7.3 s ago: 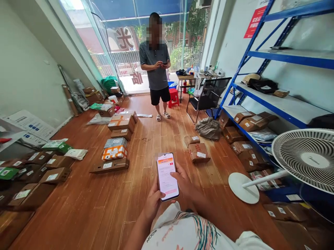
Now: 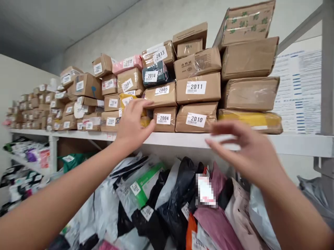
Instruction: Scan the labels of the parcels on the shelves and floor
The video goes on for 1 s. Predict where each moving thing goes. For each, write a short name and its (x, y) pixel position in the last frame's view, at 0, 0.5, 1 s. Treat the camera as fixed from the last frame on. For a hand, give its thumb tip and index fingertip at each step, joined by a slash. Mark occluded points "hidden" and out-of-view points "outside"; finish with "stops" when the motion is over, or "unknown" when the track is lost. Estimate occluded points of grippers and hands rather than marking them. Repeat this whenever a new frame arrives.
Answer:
brown cardboard parcel labeled 2005: (160, 94) (167, 96) (166, 97)
left hand: (154, 122)/(156, 105) (151, 107)/(153, 94) (154, 109)/(152, 87)
right hand: (205, 142)/(207, 130) (163, 85)/(159, 67) (162, 85)/(158, 67)

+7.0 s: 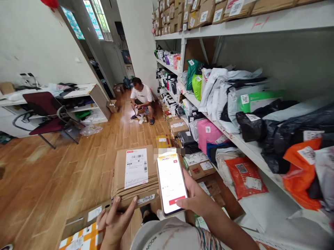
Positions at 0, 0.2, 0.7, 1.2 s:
smartphone: (172, 183) (124, 167) (76, 153) (69, 131)
brown cardboard parcel labeled 2005: (136, 175) (107, 168) (66, 163) (51, 152)
left hand: (130, 200)/(134, 199) (101, 191)/(100, 188) (60, 186)/(52, 183) (46, 171)/(43, 164)
right hand: (179, 208)/(170, 168) (120, 184)/(128, 157) (67, 165)/(84, 145) (65, 135)/(73, 127)

